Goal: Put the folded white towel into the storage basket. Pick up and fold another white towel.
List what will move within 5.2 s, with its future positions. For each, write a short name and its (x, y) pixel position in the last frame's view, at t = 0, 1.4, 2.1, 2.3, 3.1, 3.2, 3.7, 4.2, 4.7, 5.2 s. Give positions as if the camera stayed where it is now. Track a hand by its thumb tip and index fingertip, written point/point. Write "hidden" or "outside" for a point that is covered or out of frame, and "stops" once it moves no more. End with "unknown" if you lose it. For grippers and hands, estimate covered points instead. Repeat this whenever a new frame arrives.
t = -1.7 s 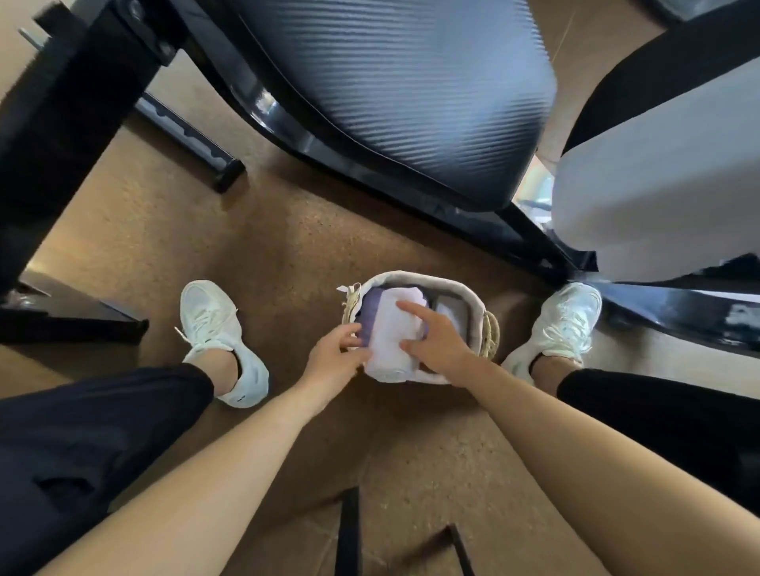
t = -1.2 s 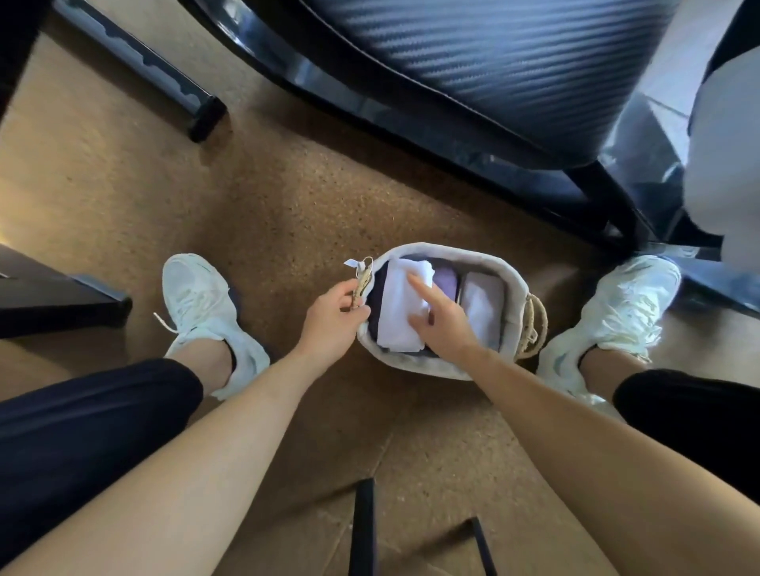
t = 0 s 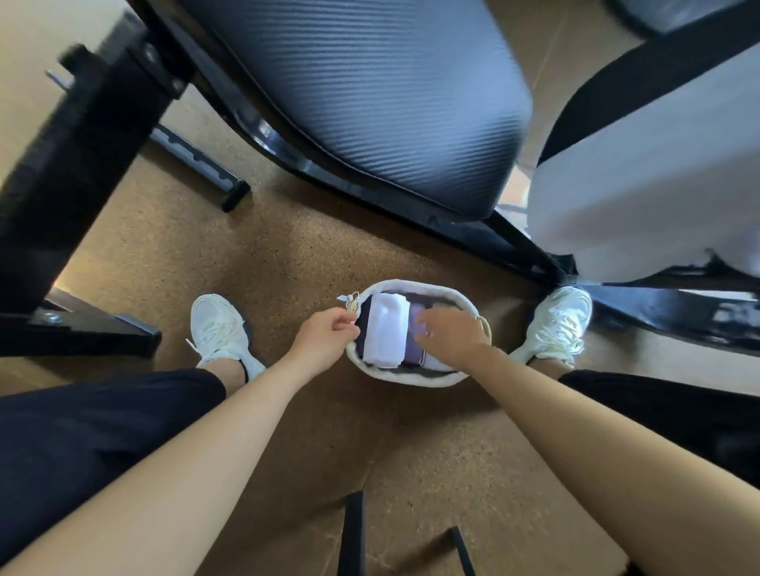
white towel: (651, 190) (650, 180) (377, 399) (363, 374) (354, 329) (367, 334) (382, 361) (370, 335) (390, 405) (439, 332)
left hand: (356, 326)/(358, 314) outside (464, 541)/(476, 534) (378, 531)/(388, 523) (168, 405)/(183, 405) (173, 400)/(201, 394) (185, 407)/(198, 400) (280, 438)/(292, 436) (395, 537)/(400, 518) (349, 498)/(343, 489)
right hand: (416, 325)/(420, 328) outside (486, 549)/(472, 453) (409, 544)/(411, 543) (500, 419)/(507, 426) (511, 423)/(515, 432) (557, 453)/(560, 462) (514, 471)/(511, 475) (424, 518)/(426, 523) (601, 406)/(597, 393)

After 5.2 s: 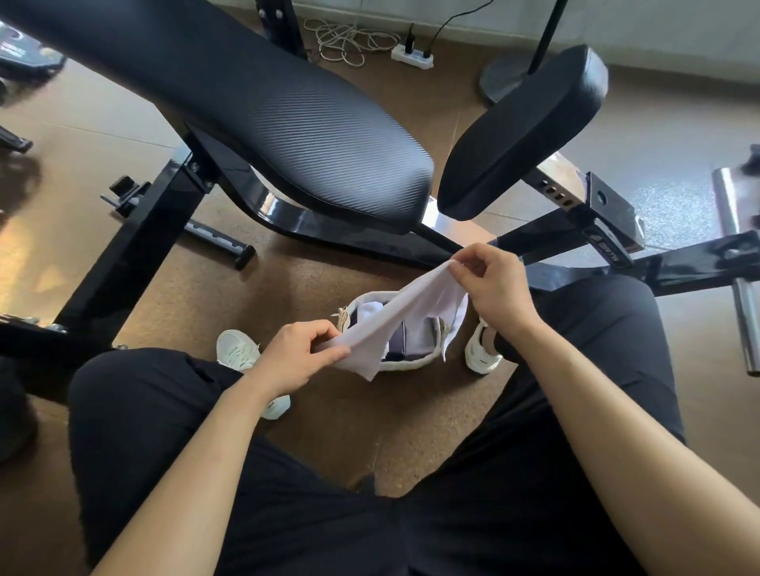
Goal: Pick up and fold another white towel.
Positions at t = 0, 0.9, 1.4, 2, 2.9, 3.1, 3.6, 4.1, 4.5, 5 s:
white towel: (406, 316) (358, 331) (402, 362) (379, 349) (352, 325) (354, 331) (356, 316) (368, 348) (368, 307) (378, 337)
left hand: (346, 349)/(343, 347) (346, 304)/(348, 296) (372, 319)/(379, 306) (372, 318)/(373, 311) (273, 294)/(274, 290) (284, 297)/(285, 292) (258, 290)/(258, 287) (274, 306)/(276, 309) (280, 304)/(284, 307) (343, 311)/(344, 308)
right hand: (454, 263)/(452, 259) (399, 311)/(390, 300) (377, 314)/(383, 311) (373, 319)/(383, 316) (442, 313)/(435, 306) (443, 308)/(435, 308) (447, 285)/(447, 282) (455, 287)/(453, 289) (447, 277)/(450, 288) (399, 293)/(395, 298)

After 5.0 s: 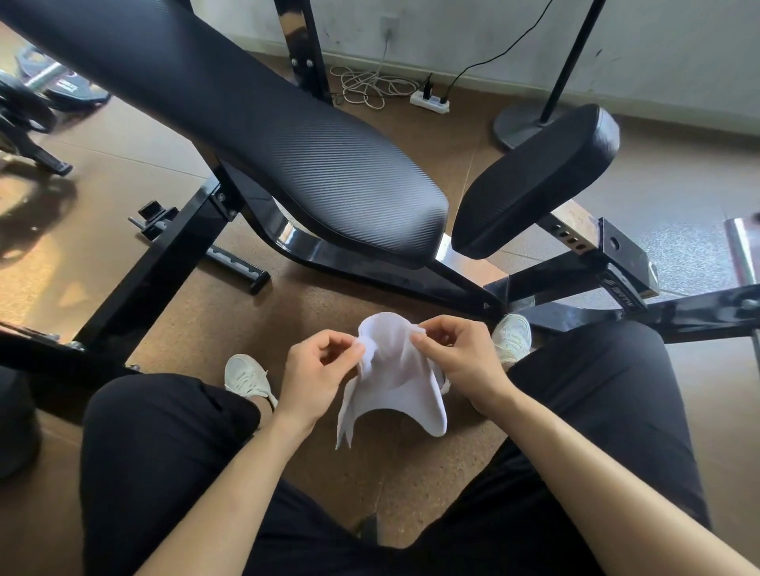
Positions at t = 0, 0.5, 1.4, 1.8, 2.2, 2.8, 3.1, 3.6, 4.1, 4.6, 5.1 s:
white towel: (391, 374) (386, 380) (401, 372) (377, 367) (401, 382) (453, 339) (444, 334) (401, 353) (392, 366) (403, 358) (393, 365)
left hand: (358, 346)/(359, 343) (376, 356)/(388, 345) (359, 358)/(358, 350) (376, 355)/(373, 343) (392, 375)/(389, 352) (374, 385)/(373, 387) (355, 350)/(355, 363) (362, 339)/(359, 347) (386, 342)/(385, 343) (369, 344)/(357, 304) (373, 328)/(362, 334)
right hand: (414, 331)/(410, 335) (380, 364)/(390, 343) (427, 335)/(427, 331) (394, 372)/(389, 344) (399, 353)/(394, 342) (508, 284)/(509, 281) (523, 282)/(525, 282) (443, 327)/(448, 320) (395, 350)/(397, 324) (414, 332)/(406, 322) (415, 343)/(417, 333)

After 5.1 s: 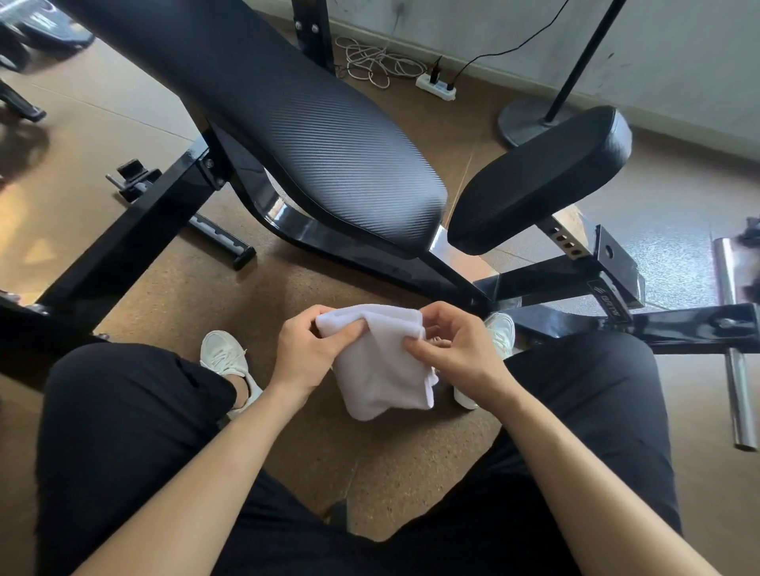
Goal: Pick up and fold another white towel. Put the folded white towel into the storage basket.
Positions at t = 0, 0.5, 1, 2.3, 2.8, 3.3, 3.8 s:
white towel: (380, 359) (391, 353) (388, 341) (403, 349) (399, 341) (395, 348) (393, 347)
left hand: (363, 319)/(350, 323) (394, 331)/(372, 304) (386, 335)/(372, 316) (413, 348)/(389, 351) (371, 358)/(366, 346) (381, 369)/(376, 345) (370, 373)/(371, 354)
right hand: (406, 338)/(408, 328) (407, 314)/(428, 321) (390, 330)/(396, 311) (407, 349)/(418, 315) (405, 331)/(413, 311) (388, 366)/(399, 336) (387, 365)/(394, 330)

